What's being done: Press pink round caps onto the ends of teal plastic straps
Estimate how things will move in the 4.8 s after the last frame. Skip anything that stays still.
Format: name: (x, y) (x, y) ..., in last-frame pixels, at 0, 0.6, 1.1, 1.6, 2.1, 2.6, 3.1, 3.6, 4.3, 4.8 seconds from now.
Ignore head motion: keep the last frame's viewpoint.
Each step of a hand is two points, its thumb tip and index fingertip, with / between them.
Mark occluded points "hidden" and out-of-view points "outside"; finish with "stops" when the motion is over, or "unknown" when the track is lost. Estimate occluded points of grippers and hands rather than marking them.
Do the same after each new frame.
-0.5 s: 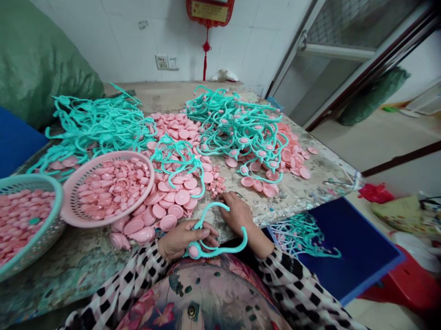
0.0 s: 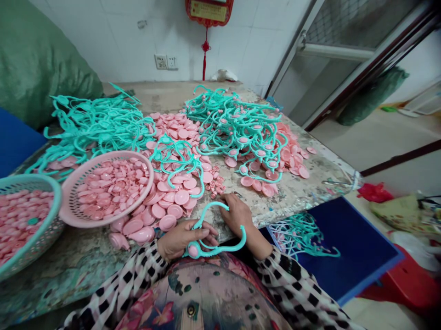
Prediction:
right hand: (222, 203)/(220, 202) (224, 205)/(220, 199) (224, 205)/(220, 200) (222, 205)/(219, 202) (223, 207)/(219, 201) (217, 212)/(213, 211) (216, 215)/(213, 213) (211, 223)/(210, 227) (214, 224)/(214, 228) (250, 196)/(249, 193)

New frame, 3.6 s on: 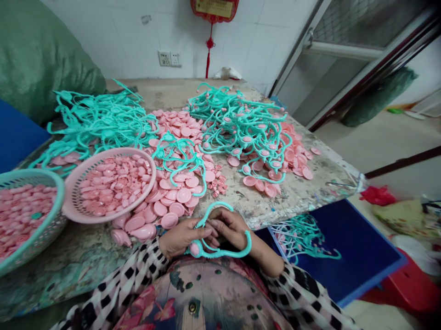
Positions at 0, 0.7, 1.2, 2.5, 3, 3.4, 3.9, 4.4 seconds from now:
teal Y-shaped plastic strap: (205, 253) (205, 252) (206, 250) (204, 248) (206, 251) (209, 248) (211, 247) (217, 243)
small pink round cap: hidden hidden hidden (218, 211) (219, 212) (220, 215) (217, 215) (227, 240)
left hand: (213, 231)/(215, 234) (212, 230)/(216, 234) (211, 229)/(216, 232) (208, 205)/(207, 213) (208, 210)/(208, 215) (208, 216)/(210, 218) (209, 216)/(211, 229) (218, 245)/(219, 252)
right hand: (213, 222)/(212, 226) (216, 224)/(216, 227) (253, 196)/(252, 193) (217, 213)/(218, 211) (220, 212)/(216, 205) (218, 213)/(212, 212) (217, 213)/(212, 216) (225, 243)/(228, 258)

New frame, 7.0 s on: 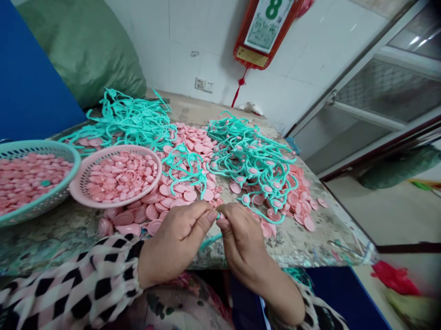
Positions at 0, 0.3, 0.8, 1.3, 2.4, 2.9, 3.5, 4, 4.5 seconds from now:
teal Y-shaped plastic strap: (209, 242) (191, 241) (190, 229) (190, 245) (206, 234) (214, 235) (214, 266) (222, 274) (212, 225)
small pink round cap: (223, 222) (209, 204) (211, 198) (211, 198) (216, 187) (218, 190) (209, 220) (212, 221) hidden
left hand: (215, 212)/(208, 232) (204, 197)/(199, 213) (204, 190)/(197, 207) unknown
right hand: (222, 216)/(214, 223) (206, 207)/(204, 207) (207, 199)/(208, 209) (209, 202)/(208, 195) (238, 189)/(230, 182) (238, 204)/(227, 209) (220, 201)/(213, 218) (208, 208)/(200, 222) (225, 210)/(222, 207)

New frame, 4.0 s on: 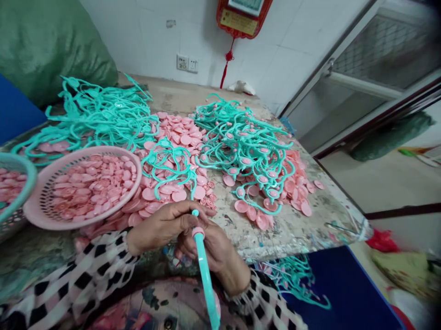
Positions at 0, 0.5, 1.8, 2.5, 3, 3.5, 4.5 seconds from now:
teal Y-shaped plastic strap: (212, 303) (197, 242) (188, 261) (184, 258) (190, 255) (204, 264) (213, 259)
small pink round cap: (198, 233) hidden (223, 234) (222, 241) (221, 243) (226, 270) (239, 246)
small pink round cap: hidden hidden (205, 211) (208, 210) (209, 209) (215, 221) hidden
left hand: (202, 218)/(210, 218) (180, 181)/(181, 194) (202, 205)/(195, 217) (203, 206)/(199, 221) (203, 205)/(196, 223) (207, 214)/(199, 233) (209, 206)/(203, 225)
right hand: (194, 217)/(187, 234) (218, 208)/(216, 204) (201, 215)/(204, 212) (205, 217)/(200, 213) (207, 214)/(201, 216) (214, 226)/(209, 230) (213, 210)/(210, 228)

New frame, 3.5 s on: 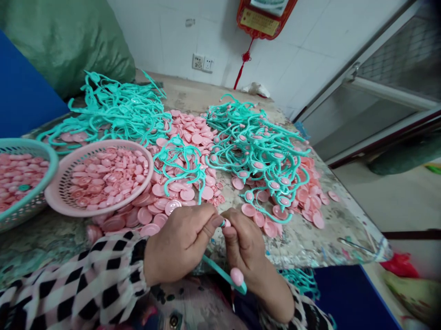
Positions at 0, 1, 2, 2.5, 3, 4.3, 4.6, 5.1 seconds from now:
teal Y-shaped plastic strap: (214, 267) (222, 262) (255, 208) hidden hidden hidden hidden hidden
small pink round cap: (237, 276) (250, 252) (245, 156) hidden hidden hidden hidden hidden
small pink round cap: (227, 224) hidden (255, 155) hidden hidden hidden hidden hidden
left hand: (219, 216)/(209, 234) (220, 207)/(213, 226) (202, 210)/(206, 215) (191, 232)/(191, 234) (194, 243)/(192, 250) (188, 247)/(191, 254) stops
right hand: (226, 229)/(219, 232) (224, 212)/(220, 230) (263, 197)/(261, 201) (284, 159)/(296, 149) (197, 182)/(194, 179) (198, 163)/(193, 162) (201, 160)/(195, 162) (202, 157)/(195, 158)

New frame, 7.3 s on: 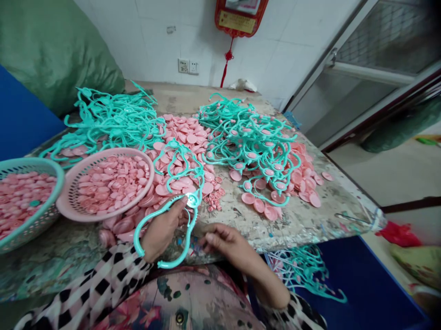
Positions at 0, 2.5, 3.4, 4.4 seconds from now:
teal Y-shaped plastic strap: (187, 204) (195, 210) (193, 211) (195, 217)
pink oval cap: hidden (205, 206) (199, 215) hidden
left hand: (190, 196)/(193, 205) (199, 210)/(203, 209) (197, 215)/(201, 215) (201, 220)/(209, 222)
right hand: (206, 235)/(203, 237) (210, 211)/(205, 205) (203, 215)/(196, 210) (205, 218)/(203, 205)

